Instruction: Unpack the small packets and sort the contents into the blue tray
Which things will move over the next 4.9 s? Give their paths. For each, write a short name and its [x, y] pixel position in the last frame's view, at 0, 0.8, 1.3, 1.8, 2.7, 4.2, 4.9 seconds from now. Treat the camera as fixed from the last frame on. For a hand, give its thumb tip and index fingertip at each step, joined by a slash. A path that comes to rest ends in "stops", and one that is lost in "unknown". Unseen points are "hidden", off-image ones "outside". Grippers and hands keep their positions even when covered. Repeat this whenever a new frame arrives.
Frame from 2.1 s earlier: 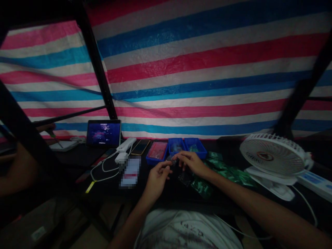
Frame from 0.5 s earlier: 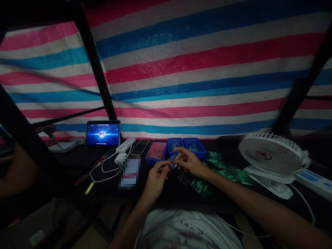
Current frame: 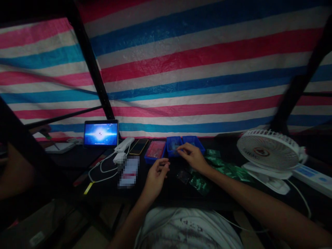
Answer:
small dark packet: [184, 176] [184, 176] [184, 176] [183, 174] [181, 166] [176, 162] [175, 160]
right hand: [178, 150]/[177, 151] [180, 152]/[177, 149] [175, 174]/[181, 171] [176, 169]/[177, 167] [178, 173]/[177, 166] [177, 161]/[173, 157] [174, 160]/[176, 157]

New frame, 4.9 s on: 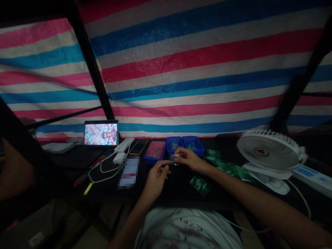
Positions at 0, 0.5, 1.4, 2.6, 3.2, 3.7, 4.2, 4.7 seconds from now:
small dark packet: [175, 160] [172, 160] [174, 159] [175, 147] hidden hidden hidden hidden
right hand: [174, 160]/[176, 157] [174, 156]/[175, 157] [175, 159]/[176, 157] [178, 157]/[173, 148] [181, 157]/[184, 160] [193, 176]/[190, 165] [194, 177]/[189, 165] [185, 169]/[188, 163]

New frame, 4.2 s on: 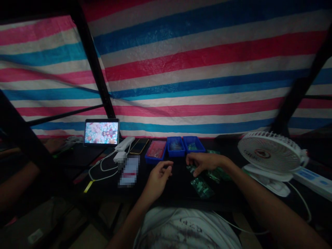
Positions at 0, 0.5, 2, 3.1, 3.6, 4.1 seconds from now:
small green packet: [192, 169] [189, 165] [186, 149] [183, 150] [176, 162] [173, 165]
blue tray with dark packets: [176, 146] [176, 146] [176, 146] [169, 146] stops
blue tray with green packets: [194, 146] [194, 146] [192, 143] [185, 146] stops
left hand: [171, 167]/[173, 163] [170, 167]/[171, 169] [171, 166]/[171, 168] [171, 167]/[172, 167] [172, 167]/[172, 165] [172, 167]/[171, 171]
right hand: [194, 177]/[189, 166] [185, 169]/[189, 164] [185, 146]/[188, 147] [182, 146]/[185, 147] [177, 158]/[177, 158] [175, 164]/[174, 162]

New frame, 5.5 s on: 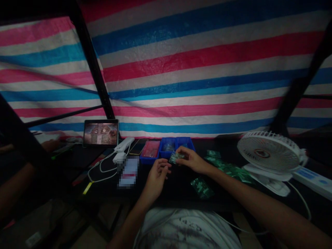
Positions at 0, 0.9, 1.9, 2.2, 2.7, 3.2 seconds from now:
small green packet: [174, 158] [175, 162] [182, 144] [184, 147] hidden hidden
left hand: [168, 166]/[167, 163] [171, 167]/[172, 163] [171, 168]/[173, 166] [173, 168]/[175, 169] stops
right hand: [176, 162]/[178, 157] [175, 166]/[176, 160] [184, 147]/[179, 144] [186, 148]/[184, 145] [186, 163]/[192, 162] [187, 163]/[194, 163]

